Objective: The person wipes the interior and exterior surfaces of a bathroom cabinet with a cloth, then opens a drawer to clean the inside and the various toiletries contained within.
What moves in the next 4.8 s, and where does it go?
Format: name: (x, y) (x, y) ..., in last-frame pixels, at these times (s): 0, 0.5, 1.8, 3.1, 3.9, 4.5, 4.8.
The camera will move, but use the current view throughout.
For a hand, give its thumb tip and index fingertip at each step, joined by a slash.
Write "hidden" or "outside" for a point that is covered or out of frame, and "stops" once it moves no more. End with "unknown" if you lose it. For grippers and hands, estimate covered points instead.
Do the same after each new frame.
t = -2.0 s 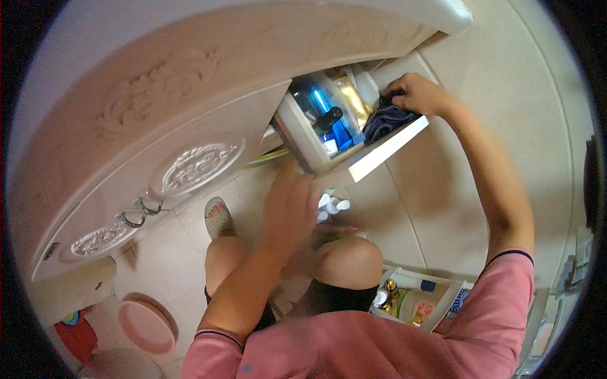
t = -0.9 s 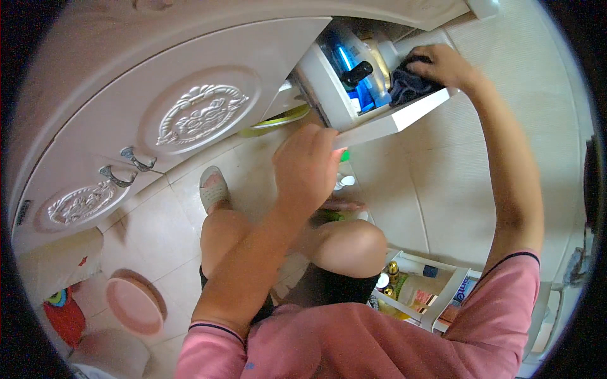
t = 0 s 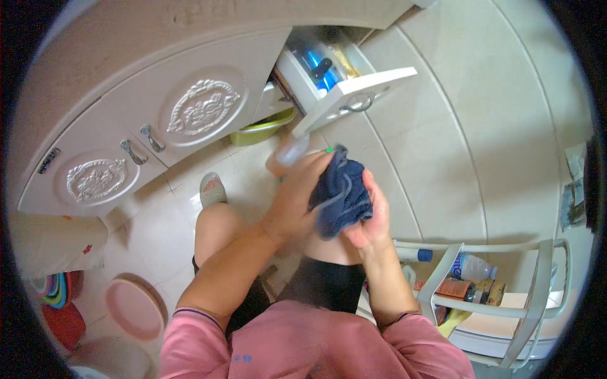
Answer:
dark blue cloth: (340, 192) (339, 195) (372, 66) (377, 75) (332, 149) (270, 165) (272, 168)
left hand: (333, 189)/(326, 152) (315, 172)/(314, 154) (315, 136)/(311, 108) (315, 139)/(314, 114) (287, 138)/(291, 115) (258, 65)/(270, 43) (252, 65)/(242, 52)
right hand: (366, 173)/(349, 164) (361, 199)/(343, 167) (359, 59)/(373, 58) (371, 54)/(374, 55) (355, 130)/(344, 125) (271, 175)/(274, 161) (274, 183)/(277, 168)

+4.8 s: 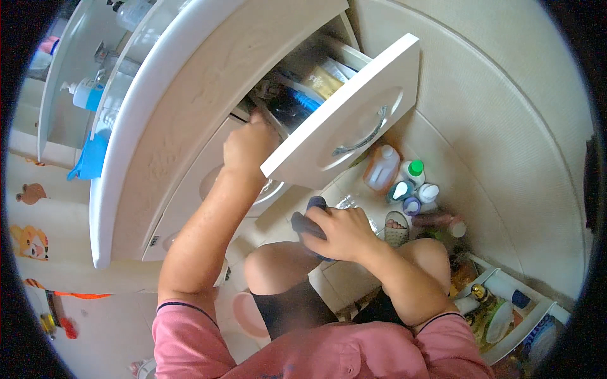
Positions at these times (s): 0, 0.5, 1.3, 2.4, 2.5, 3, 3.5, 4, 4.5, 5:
dark blue cloth: (307, 222) (318, 215) (336, 198) (378, 191) (377, 193) (374, 194) (367, 190) (341, 194) (355, 177) (333, 157)
deep white drawer with toiletries: (330, 110) (330, 110) (330, 110) (350, 117) (352, 116) (355, 114) (354, 112) (331, 93) (323, 91) (323, 91)
left hand: (259, 136)/(251, 126) (258, 200)/(273, 183) (300, 228)/(295, 215) (336, 190)/(322, 179) (336, 191)/(323, 179) (339, 190)/(327, 182) (336, 185)/(323, 178) (316, 156)/(305, 156) (308, 147)/(297, 155) (305, 146)/(294, 158)
right hand: (308, 235)/(315, 219) (316, 218)/(324, 203) (349, 184)/(352, 172) (393, 166)/(383, 160) (392, 167)/(385, 161) (390, 168)/(378, 164) (376, 173)/(374, 164) (351, 180)/(351, 168) (352, 162)/(354, 152) (333, 142)/(332, 135)

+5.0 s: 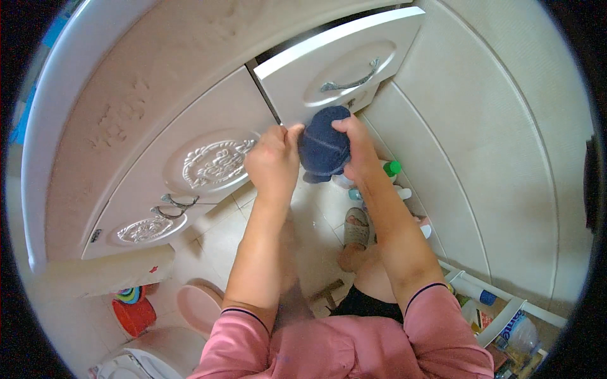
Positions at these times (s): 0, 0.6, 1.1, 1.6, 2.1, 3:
dark blue cloth: (324, 144) (342, 127) (325, 108) (336, 145) (328, 134) (380, 196)
deep white drawer with toiletries: (340, 68) (338, 60) (332, 55) (326, 59) stops
shallow white drawer with red packet: (355, 101) (355, 101) (355, 101) (355, 101) (334, 102) (363, 146)
left hand: (299, 127)/(282, 139) (298, 121)/(281, 134) (287, 111)/(280, 127) (301, 134)/(292, 143) (300, 145)/(289, 151) (346, 203)/(328, 199)
right hand: (330, 128)/(326, 120) (363, 88)/(347, 87) (342, 62)/(336, 69) (343, 122)/(340, 111) (340, 107)/(332, 108) (391, 165)/(377, 169)

